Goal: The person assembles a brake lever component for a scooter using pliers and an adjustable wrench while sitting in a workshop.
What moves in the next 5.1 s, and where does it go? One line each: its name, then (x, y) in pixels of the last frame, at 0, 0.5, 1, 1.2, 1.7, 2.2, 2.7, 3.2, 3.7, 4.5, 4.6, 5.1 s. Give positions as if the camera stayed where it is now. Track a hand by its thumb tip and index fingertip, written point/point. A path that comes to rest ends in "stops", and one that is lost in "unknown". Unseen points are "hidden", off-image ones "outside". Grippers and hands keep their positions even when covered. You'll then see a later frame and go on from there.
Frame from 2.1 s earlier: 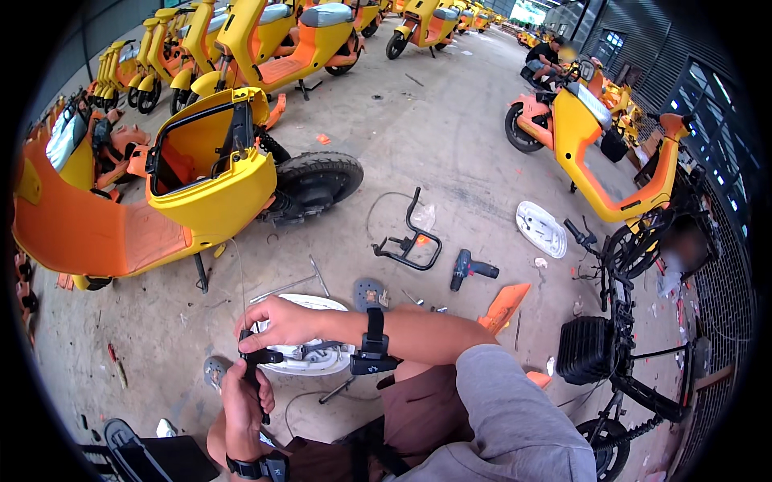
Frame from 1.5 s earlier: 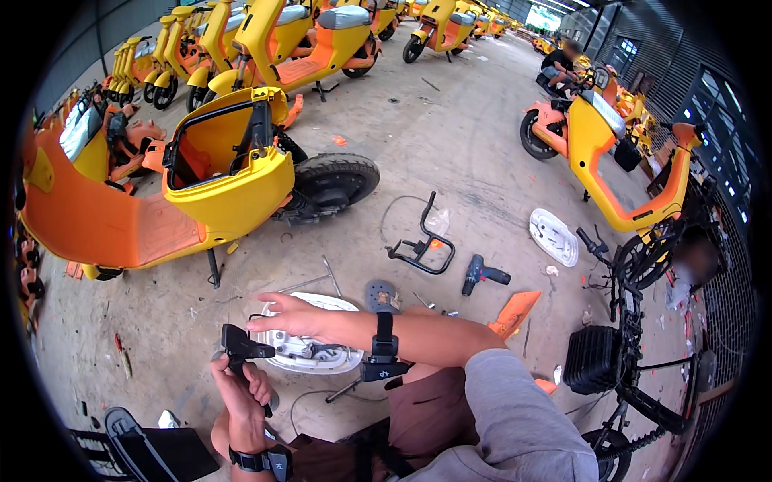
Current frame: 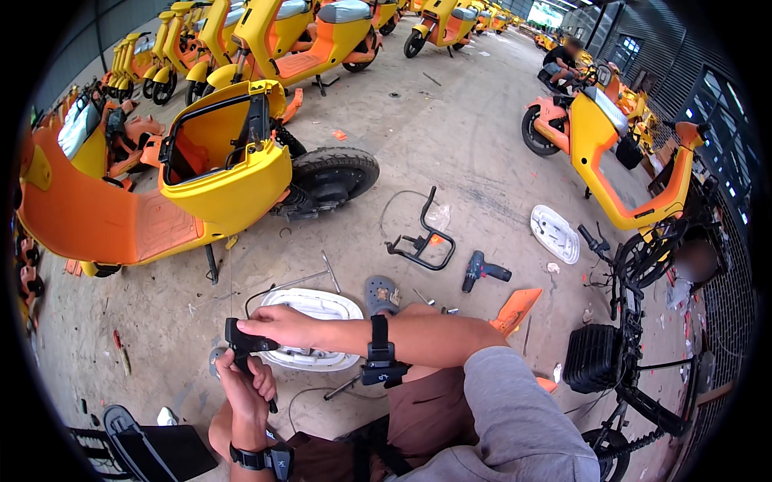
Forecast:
black brake lever assembly: (241, 347) (244, 344) (263, 341) (262, 341) (258, 350) (263, 350) (269, 360) (274, 342) (292, 386) (275, 379) (260, 376) (202, 366)
thin steel brake cable: hidden hidden (238, 268) (238, 270) (244, 298) (244, 296) (233, 284) (243, 247) (311, 214) (445, 352) (407, 337) (340, 339)
left hand: (225, 348)/(250, 374) (230, 347)/(254, 372) (250, 344)/(279, 368) (249, 345)/(279, 364) (243, 349)/(271, 370) (244, 343)/(276, 361) (249, 343)/(280, 355) (282, 353)/(287, 373) (309, 397)/(281, 401) (288, 393)/(267, 392) (269, 391)/(258, 397) (177, 366)/(210, 372)
right hand: (241, 323)/(248, 333) (244, 329)/(241, 322) (257, 325)/(250, 318) (258, 327)/(252, 318) (259, 344)/(250, 330) (264, 347)/(254, 329) (273, 357)/(263, 342) (258, 296)/(267, 317) (315, 248)/(332, 275) (640, 193)/(634, 201) (638, 205)/(633, 208) (650, 233)/(647, 231)

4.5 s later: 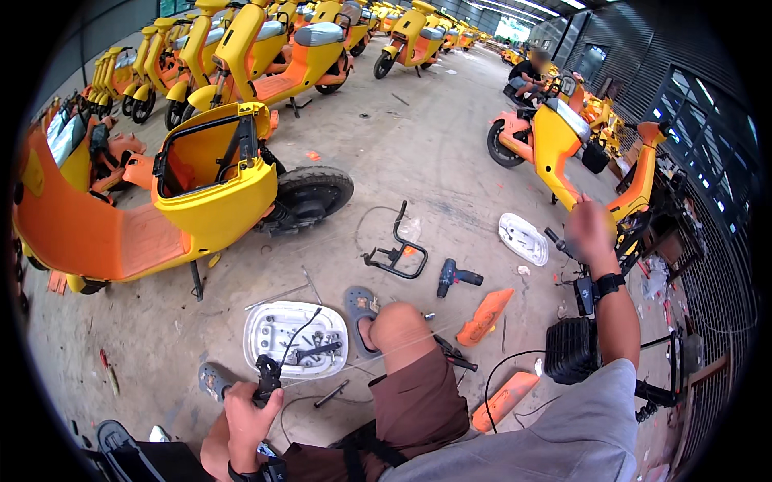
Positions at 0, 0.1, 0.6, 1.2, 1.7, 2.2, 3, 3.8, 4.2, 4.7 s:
black brake lever assembly: (267, 381) (253, 379) (197, 370) (187, 379) (189, 376) (171, 384) (199, 363) (116, 421) hidden (110, 405)
thin steel brake cable: (422, 339) (387, 330) (325, 339) (238, 298) (361, 407) (414, 304) (391, 397) (309, 374) (319, 413) (238, 250)
left hand: (281, 393)/(260, 395) (262, 392)/(251, 400) (173, 371)/(204, 377) (162, 378)/(197, 384) (164, 373)/(199, 381) (149, 381)/(179, 387) (173, 359)/(210, 373) (103, 401)/(119, 427) unknown
right hand: (588, 191)/(583, 199) (588, 203)/(584, 206) (606, 228)/(603, 226) (570, 200)/(570, 191) (501, 218)/(498, 219) (567, 238)/(566, 239) (462, 223)/(456, 225) (545, 202)/(544, 202) (545, 225)/(544, 226) (449, 133)/(448, 123)

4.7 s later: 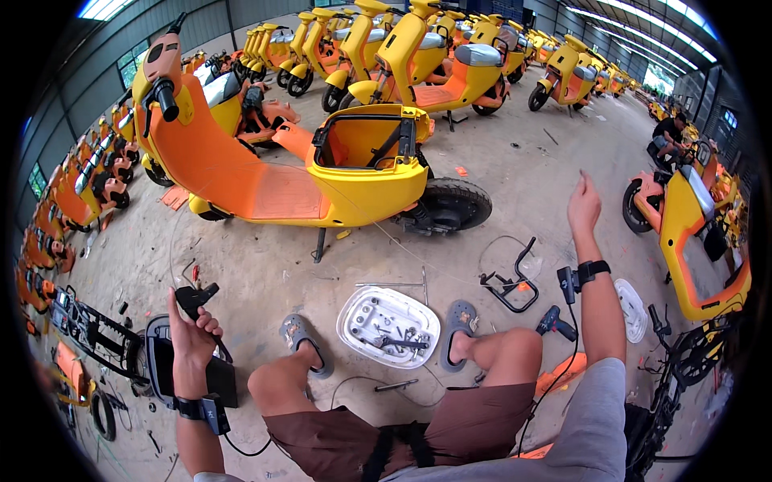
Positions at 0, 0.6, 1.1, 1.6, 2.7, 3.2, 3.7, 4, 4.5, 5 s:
black brake lever assembly: (193, 304) (334, 303) (376, 317) (367, 313) (374, 324) (366, 321) (362, 319) (361, 318) stops
thin steel brake cable: (380, 227) (461, 260) (423, 232) (421, 226) (423, 231) (410, 223) (371, 221) (401, 233) (406, 216) (404, 224)
left hand: (167, 290)/(197, 312) (315, 286)/(342, 313) (370, 313)/(371, 342) (369, 317)/(360, 340) (380, 336)/(368, 346) (373, 328)/(365, 343) (368, 322)/(361, 345) (373, 326)/(357, 343) (372, 328)/(361, 336) (371, 323)/(359, 333)
right hand: (582, 178)/(583, 169) (468, 245)/(462, 244) (392, 284)/(385, 300) (394, 266)/(386, 295) (395, 305)/(386, 314) (388, 311)/(379, 317) (381, 320)/(375, 323) (385, 314)/(375, 321) (393, 304)/(379, 312) (395, 303)/(382, 318)

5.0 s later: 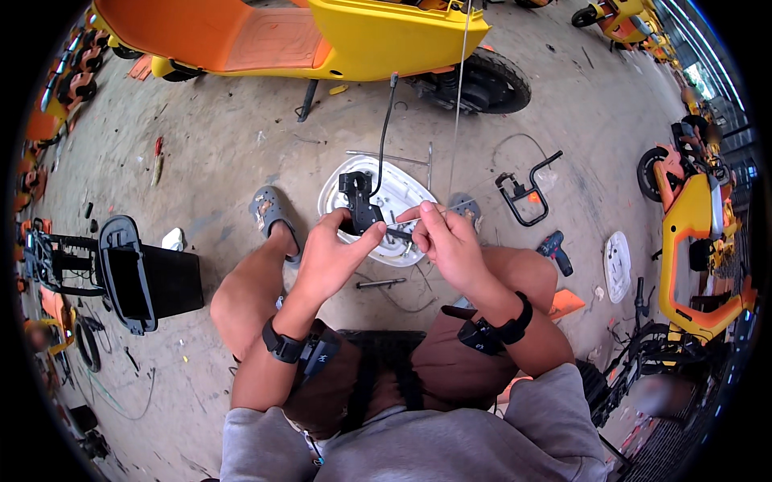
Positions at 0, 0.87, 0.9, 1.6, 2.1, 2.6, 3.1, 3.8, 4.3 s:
black brake lever assembly: (361, 210) (359, 211) (358, 211) (355, 212) (356, 212) (321, 202) (324, 205) (340, 225) (349, 257)
thin steel brake cable: (460, 90) (440, 75) (437, 74) (440, 83) (436, 79) (400, 108) (314, 131) (286, 141) (249, 135)
left hand: (382, 227)/(359, 233) (383, 224)/(346, 198) (383, 224)/(346, 198) (375, 224)/(345, 197) (365, 213)/(354, 204) (308, 182)/(328, 191) (310, 182)/(333, 188) (313, 195)/(367, 220) (311, 226)/(389, 237)
right hand: (424, 204)/(399, 221) (413, 209)/(391, 229) (413, 209)/(390, 229) (411, 210)/(384, 227) (413, 207)/(392, 232) (432, 221)/(422, 204) (419, 239)/(409, 222) (415, 246)/(400, 216) (422, 233)/(416, 213)

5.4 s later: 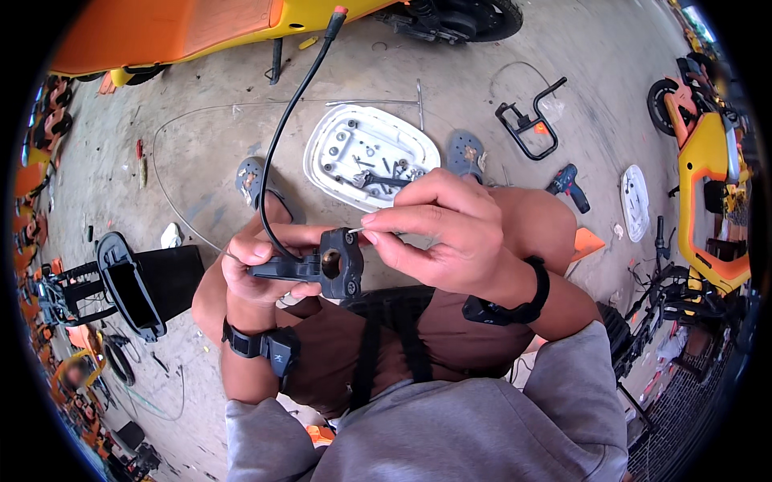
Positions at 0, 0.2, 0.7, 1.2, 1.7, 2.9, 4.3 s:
black brake lever assembly: (308, 266) (308, 266) (308, 267) (306, 269) (305, 266) (330, 224) (346, 235)
thin steel brake cable: (169, 122) (174, 115) (174, 119) (176, 124) (178, 121) (236, 69) (242, 94)
left hand: (254, 251)/(356, 238) (256, 250)/(351, 238) (251, 249)/(349, 240) (251, 249)/(346, 239) (250, 244)/(342, 254) (295, 198)/(352, 212) (314, 210)/(360, 216)
right hand: (378, 232)/(372, 218) (377, 233)/(373, 221) (378, 235)/(377, 226) (377, 238)/(374, 227) (375, 233)/(376, 225) (390, 197)/(385, 186) (401, 214)/(400, 205)

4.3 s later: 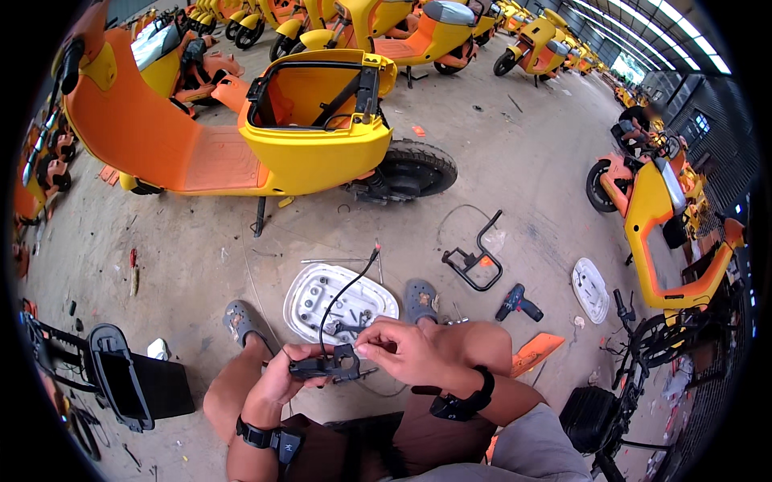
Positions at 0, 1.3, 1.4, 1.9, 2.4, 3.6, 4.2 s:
black brake lever assembly: (323, 365) (302, 355) (305, 350) (320, 337) (340, 338) (330, 338) (305, 328)
thin steel brake cable: (250, 259) (212, 222) (221, 238) (357, 227) (399, 238) (362, 293) (327, 237)
left hand: (301, 346)/(333, 353) (271, 328)/(321, 330) (282, 330)/(306, 332) (320, 333)/(318, 316) (353, 354)/(335, 317) (331, 338)/(332, 333) (296, 319)/(303, 320)
right hand: (361, 349)/(360, 343) (349, 337)/(348, 334) (342, 328)/(335, 324) (343, 328)/(330, 315) (376, 298)/(361, 309) (366, 291)/(358, 298) (508, 197)/(536, 157)

